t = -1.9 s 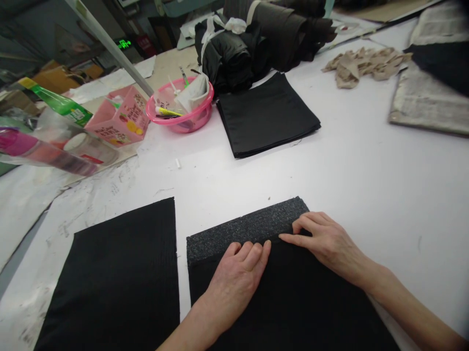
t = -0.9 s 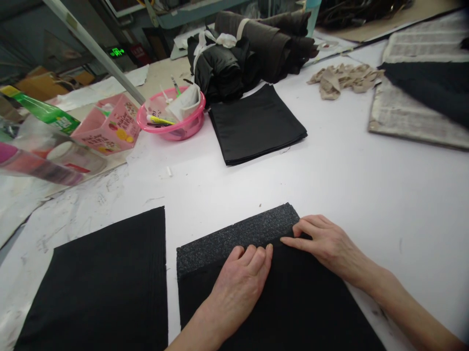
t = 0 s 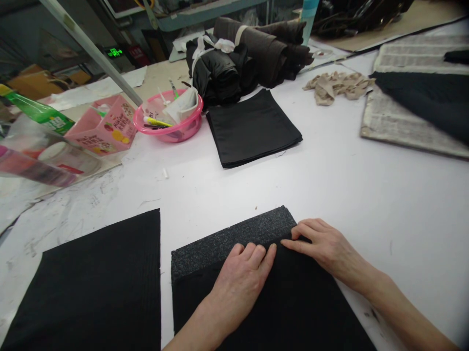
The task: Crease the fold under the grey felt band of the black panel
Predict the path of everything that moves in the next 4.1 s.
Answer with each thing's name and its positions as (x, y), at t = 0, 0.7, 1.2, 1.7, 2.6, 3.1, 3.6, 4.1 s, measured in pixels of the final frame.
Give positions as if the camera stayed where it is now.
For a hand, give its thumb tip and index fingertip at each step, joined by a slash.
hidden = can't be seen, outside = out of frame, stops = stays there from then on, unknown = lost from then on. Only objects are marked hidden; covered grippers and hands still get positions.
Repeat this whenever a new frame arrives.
left hand: (259, 264)/(276, 246) (268, 261)/(283, 243) (275, 260)/(288, 241) (279, 259)/(290, 241) (284, 258)/(292, 241) (290, 256)/(298, 239) (291, 257)/(300, 238) (293, 256)/(301, 238)
right hand: (297, 244)/(282, 243) (306, 241)/(290, 241) (312, 238)/(296, 238) (322, 236)/(309, 226) (313, 240)/(299, 238) (316, 240)/(303, 238) stops

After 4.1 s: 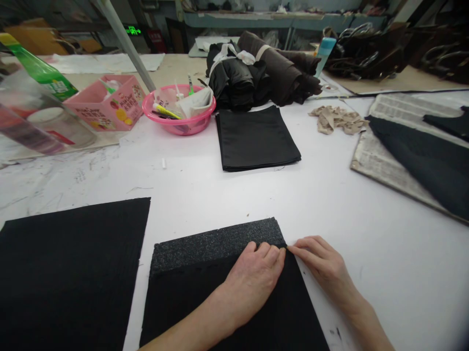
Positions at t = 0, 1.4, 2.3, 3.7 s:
black fabric panel with grey felt band: (229, 297) (227, 299) (226, 305) (223, 335)
left hand: (276, 266)/(286, 250) (279, 267)/(284, 253) (276, 267)/(283, 252) (156, 317)/(171, 300)
right hand: (301, 255)/(289, 249) (303, 261)/(289, 250) (309, 261)/(297, 247) (255, 262)/(255, 259)

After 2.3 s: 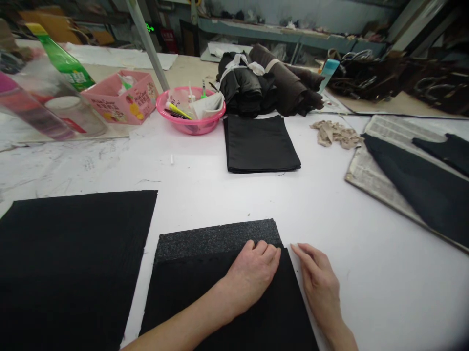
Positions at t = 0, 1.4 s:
black fabric panel with grey felt band: (224, 294) (221, 320)
left hand: (272, 263)/(279, 250) (160, 300)/(175, 287)
right hand: (302, 260)/(292, 246) (253, 257)/(253, 255)

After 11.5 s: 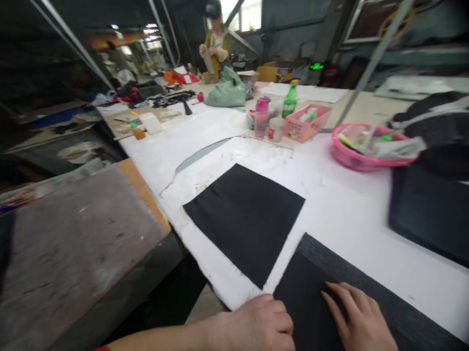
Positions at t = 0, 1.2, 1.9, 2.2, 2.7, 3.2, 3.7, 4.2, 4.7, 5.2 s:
black fabric panel with grey felt band: (348, 322) outside outside outside outside (388, 349) (388, 341) (387, 341) (388, 344) (386, 348)
left hand: outside/(291, 349) (316, 293)/(324, 291) (319, 275)/(312, 267) (318, 275)/(312, 266) (319, 276)/(310, 262) (315, 263)/(312, 256) (311, 258)/(312, 262) (309, 259)/(311, 261) stops

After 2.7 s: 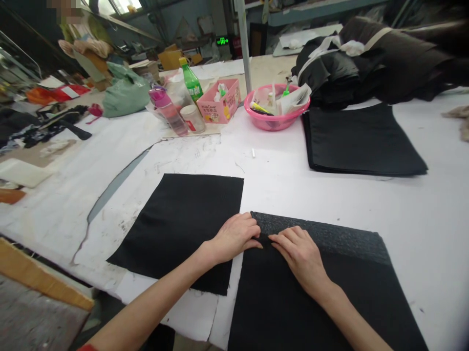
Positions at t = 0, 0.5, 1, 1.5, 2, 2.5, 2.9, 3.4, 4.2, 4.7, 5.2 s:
black fabric panel with grey felt band: (320, 291) (319, 278) (317, 271) (317, 271) (319, 273) (319, 276) (321, 281) (323, 287) stops
left hand: (264, 247)/(254, 239) (257, 238)/(254, 232) (252, 236)/(256, 237) (251, 237)/(256, 237) (252, 239)/(255, 237) (249, 239)/(254, 236) (253, 242)/(260, 234) (253, 246)/(263, 236) (262, 250)/(274, 239) (267, 250)/(279, 240) (269, 251)/(284, 240)
right hand: (276, 242)/(271, 237) (277, 241)/(271, 236) (280, 240)/(267, 236) (279, 239)/(267, 236) (278, 240)/(266, 235) (278, 241)/(264, 234) (277, 242)/(263, 235) (287, 243)/(276, 237) (296, 246)/(284, 240) (303, 248)/(290, 242) (305, 249)/(293, 243)

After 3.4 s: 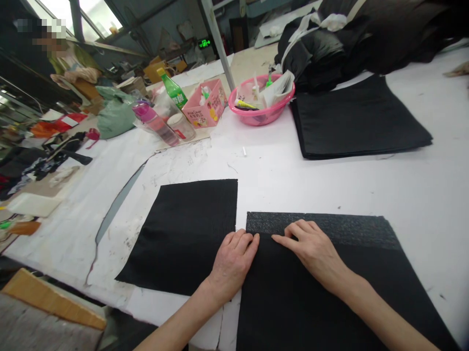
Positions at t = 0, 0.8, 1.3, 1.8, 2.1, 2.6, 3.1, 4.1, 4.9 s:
black fabric panel with grey felt band: (328, 284) (329, 284) (329, 284) (330, 285) (329, 287) (330, 289) (332, 292) (338, 293) (337, 292)
left hand: (251, 248)/(261, 236) (261, 251)/(273, 238) (266, 250)/(279, 238) (269, 251)/(283, 238) (272, 251)/(287, 240) (286, 253)/(303, 241) (299, 254)/(319, 243) (317, 257)/(341, 247) (320, 260)/(332, 254)
right hand: (286, 241)/(274, 236) (296, 242)/(282, 238) (303, 244)/(289, 239) (305, 245)/(292, 240) (312, 246)/(297, 241) (332, 248)/(314, 242) (355, 252)/(333, 244) (379, 257)/(358, 248) (359, 250)/(347, 248)

